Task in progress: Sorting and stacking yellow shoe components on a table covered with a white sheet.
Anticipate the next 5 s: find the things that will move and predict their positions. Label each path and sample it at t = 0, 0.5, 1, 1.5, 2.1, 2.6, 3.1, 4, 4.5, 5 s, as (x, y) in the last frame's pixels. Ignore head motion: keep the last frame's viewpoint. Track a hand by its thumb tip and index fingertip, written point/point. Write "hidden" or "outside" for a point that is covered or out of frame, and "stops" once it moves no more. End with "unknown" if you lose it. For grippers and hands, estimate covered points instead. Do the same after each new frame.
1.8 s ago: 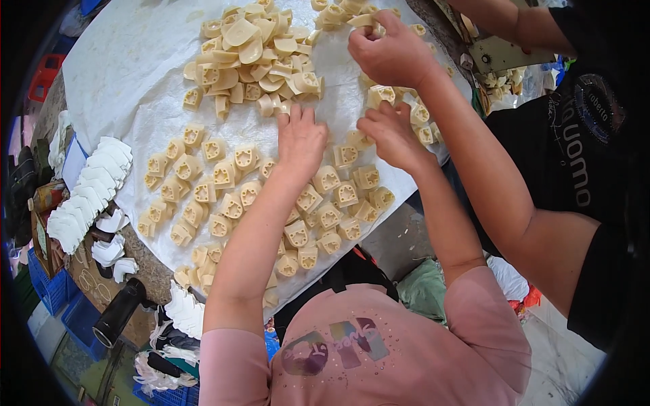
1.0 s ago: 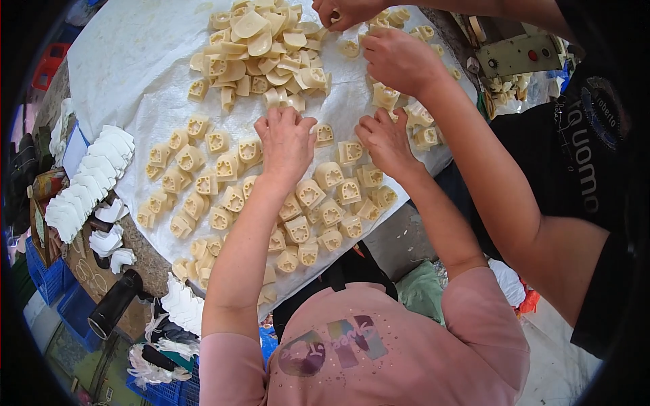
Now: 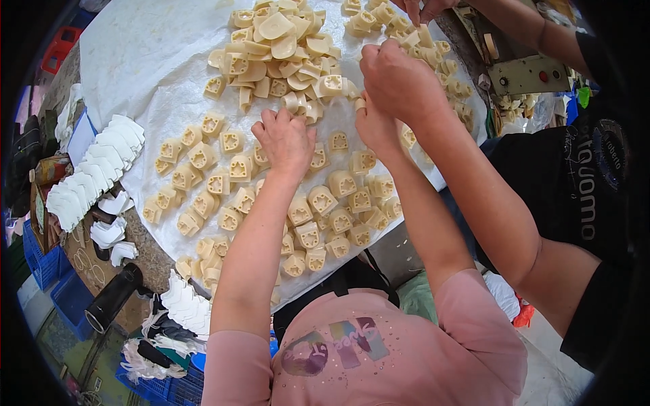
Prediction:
yellow plastic shoe heel: (331, 86) (331, 86) (331, 86) (345, 112) (371, 122) (370, 122) hidden hidden hidden hidden
yellow plastic shoe heel: hidden hidden hidden hidden hidden hidden (293, 102) (293, 102) (289, 101) (262, 112)
left hand: (312, 134)/(303, 121) (321, 130)/(321, 114) (309, 132)/(311, 116) (327, 131)/(326, 96) (331, 137)/(338, 114) (349, 152)/(353, 138) (342, 150)/(350, 139) (284, 135)/(286, 119) (294, 115)/(286, 108) (262, 129)/(255, 122)
right hand: (362, 109)/(363, 98) (375, 125)/(372, 118) (374, 123)/(375, 110) (347, 119)/(350, 100) (360, 130)/(359, 111) (380, 130)/(375, 116) (357, 117)/(352, 103) (358, 141)/(350, 135) (321, 122)/(325, 106) (326, 133)/(324, 112)

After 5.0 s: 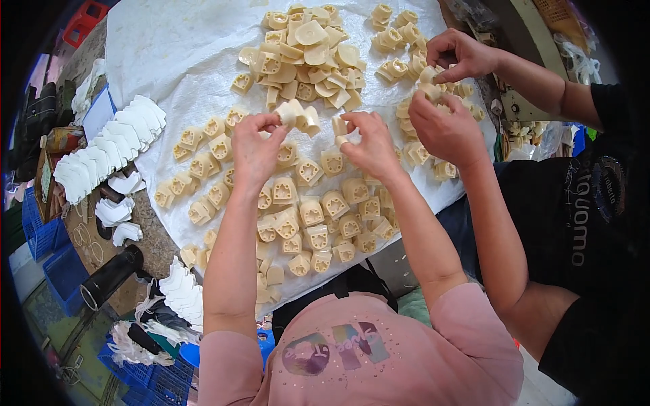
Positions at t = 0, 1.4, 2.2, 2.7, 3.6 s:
yellow plastic shoe heel: (287, 113) (273, 152) (300, 145) (303, 144) (308, 140)
yellow plastic shoe heel: hidden (353, 101) (353, 101) (353, 101) (349, 87)
left hand: (285, 129)/(279, 122) (274, 163)/(271, 158) (294, 161)/(289, 155) (313, 141)/(309, 136) (270, 111)/(260, 104)
right hand: (345, 140)/(345, 121) (358, 133)/(349, 120) (322, 151)/(318, 142) (355, 134)/(354, 126) (359, 96)/(356, 85)

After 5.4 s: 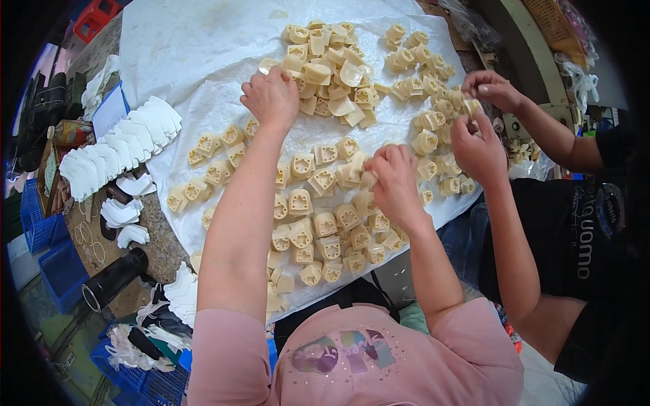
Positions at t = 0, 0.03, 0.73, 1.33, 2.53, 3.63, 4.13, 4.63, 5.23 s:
yellow plastic shoe heel: (369, 168) (370, 173) (349, 170) hidden hidden hidden hidden hidden hidden
yellow plastic shoe heel: (287, 75) (287, 75) (297, 187) (266, 214) (298, 202) stops
yellow plastic shoe heel: hidden hidden hidden hidden hidden (280, 85) (288, 76) (257, 121) (294, 240)
yellow plastic shoe heel: hidden hidden hidden hidden hidden (351, 76) (347, 75) (328, 136) (343, 244)
left hand: (291, 83)/(281, 78) (289, 85)/(279, 81) (285, 192)/(276, 184) (259, 220)/(253, 212) (289, 217)/(289, 202) (282, 96)/(275, 74) (292, 82)/(286, 76) (258, 123)/(252, 107) (304, 247)/(289, 224)
right hand: (380, 177)/(370, 167) (380, 184)/(368, 175) (353, 160)/(350, 137) (313, 206)/(291, 187) (350, 233)/(337, 214) (352, 96)/(356, 73) (361, 79)/(364, 64) (342, 135)/(345, 114) (352, 244)/(347, 234)

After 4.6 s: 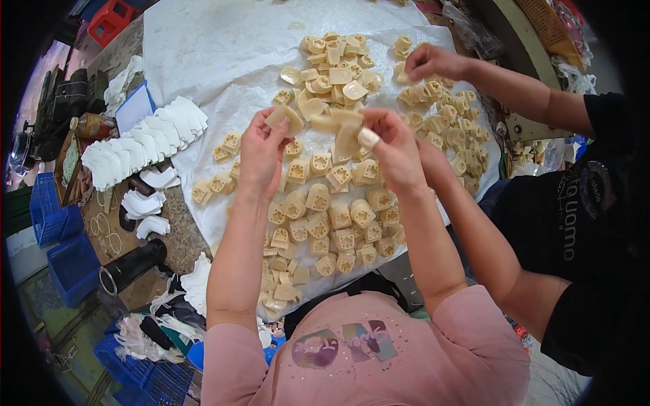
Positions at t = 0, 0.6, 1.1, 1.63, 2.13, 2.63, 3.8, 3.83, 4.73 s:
yellow plastic shoe heel: (284, 119) (313, 227) (310, 224) (321, 221) (338, 216) (342, 253) (325, 263) stops
yellow plastic shoe heel: (346, 133) (357, 233) (347, 234) (356, 230) (357, 235) (375, 225) hidden hidden hidden
left hand: (286, 120)/(280, 107) (322, 235)/(308, 213) (304, 232)/(303, 217) (322, 227)/(320, 214) (341, 224)/(338, 212) (333, 255)/(340, 243) (304, 125)/(292, 104) (305, 121)/(291, 100) (300, 105)/(297, 97)
right hand: (358, 132)/(361, 114) (365, 233)/(361, 224) (363, 233)/(363, 215) (373, 230)/(360, 211) (377, 236)/(363, 219) (382, 243)/(378, 237) (352, 135)/(353, 120) (349, 134)/(351, 120) (333, 128)/(337, 111)

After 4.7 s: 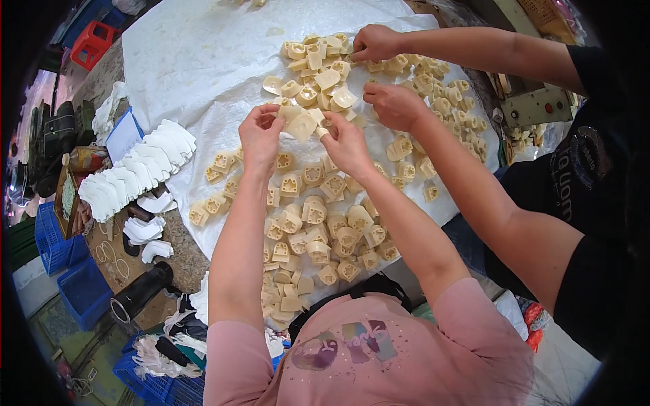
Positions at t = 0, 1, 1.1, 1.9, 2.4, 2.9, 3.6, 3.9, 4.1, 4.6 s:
yellow plastic shoe heel: (297, 123) (338, 232) (338, 234) (353, 260) (367, 268) (361, 264) (351, 268) (345, 269) (350, 267) hidden
yellow plastic shoe heel: (319, 118) (408, 236) (410, 239) (391, 215) (381, 238) (390, 248) (368, 261) (367, 255) (369, 256) hidden
left hand: (285, 119)/(282, 111) (330, 235)/(332, 215) (329, 239)/(333, 218) (348, 262)/(349, 240) (362, 277)/(366, 255) (351, 258)/(358, 248) (346, 276)/(345, 264) (335, 280)/(333, 264) (345, 275)/(345, 259) (348, 272)/(350, 268)
right hand: (321, 139)/(325, 120) (409, 252)/(409, 238) (407, 255)/(409, 241) (399, 225)/(403, 211) (386, 255)/(388, 242) (398, 254)/(397, 240) (375, 271)/(379, 263) (378, 263)/(377, 260) (382, 265)/(377, 259) (368, 206)/(362, 195)

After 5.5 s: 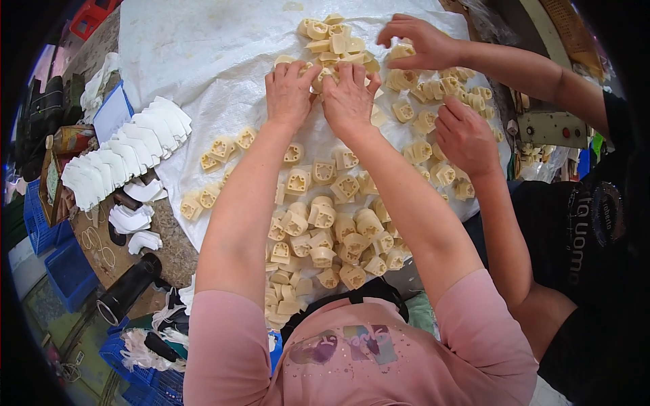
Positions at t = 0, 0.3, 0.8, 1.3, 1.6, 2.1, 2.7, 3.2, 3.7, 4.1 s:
yellow plastic shoe heel: (316, 74) (319, 83) (267, 165) (273, 211) (272, 195) hidden hidden hidden hidden hidden
yellow plastic shoe heel: (329, 79) (335, 96) (321, 171) (290, 192) (294, 181) (320, 172) (320, 172) (320, 172) hidden hidden
yellow plastic shoe heel: hidden hidden hidden hidden hidden hidden (342, 109) (318, 126) (247, 154) (250, 155)
yellow plastic shoe heel: hidden hidden hidden hidden hidden (362, 95) (360, 90) (346, 113) (287, 129) (274, 129)
left hand: (312, 94)/(320, 66) (311, 103)/(313, 70) (263, 168)/(271, 168) (279, 209)/(279, 199) (269, 209)/(266, 185) (265, 203)/(265, 189) (295, 168)/(289, 150) (315, 145)/(310, 111) (247, 174)/(233, 153) (240, 173)/(231, 156)
right hand: (333, 92)/(330, 83) (337, 106)/(338, 90) (344, 178)/(327, 163) (306, 196)/(308, 180) (307, 185)/(310, 169) (348, 136)/(346, 114) (362, 102)/(365, 79) (339, 119)/(337, 102) (286, 143)/(288, 130) (284, 137)/(278, 118)

